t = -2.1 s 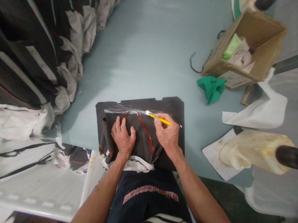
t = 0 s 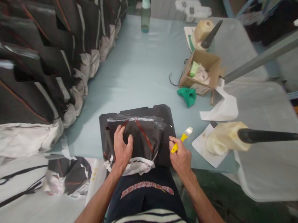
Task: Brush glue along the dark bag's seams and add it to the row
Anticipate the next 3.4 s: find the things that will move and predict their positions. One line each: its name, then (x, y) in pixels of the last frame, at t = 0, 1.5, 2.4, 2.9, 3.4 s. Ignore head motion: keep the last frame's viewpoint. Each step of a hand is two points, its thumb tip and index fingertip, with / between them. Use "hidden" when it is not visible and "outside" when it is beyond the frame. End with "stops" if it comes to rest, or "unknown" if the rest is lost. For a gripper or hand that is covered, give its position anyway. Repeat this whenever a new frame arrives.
yellow-handled glue brush: (182, 140) (166, 134) (185, 132) (189, 129) (178, 130)
dark bag with red-brown trim and white lining: (134, 144) (129, 150) (130, 148) (132, 146) (134, 146)
left hand: (128, 136)/(122, 127) (108, 145)/(107, 146) (106, 147)/(106, 146) (112, 137)/(111, 141) (111, 139)/(111, 140)
right hand: (170, 143)/(169, 140) (154, 142)/(157, 143) (171, 136)/(175, 135) (175, 133)/(178, 132) (168, 136)/(168, 136)

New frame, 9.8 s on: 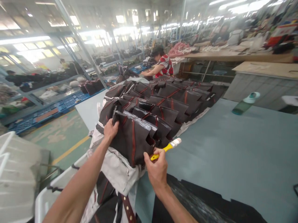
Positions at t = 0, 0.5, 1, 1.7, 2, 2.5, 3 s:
yellow-handled glue brush: (166, 149) (163, 149) (270, 217) outside hidden hidden hidden
dark bag with red-brown trim and white lining: (128, 146) (126, 141) (144, 156) (173, 182) stops
left hand: (118, 121)/(114, 120) (123, 162)/(117, 157) unknown
right hand: (145, 153)/(153, 155) (144, 154)/(151, 154) (228, 214)/(240, 220) outside unknown

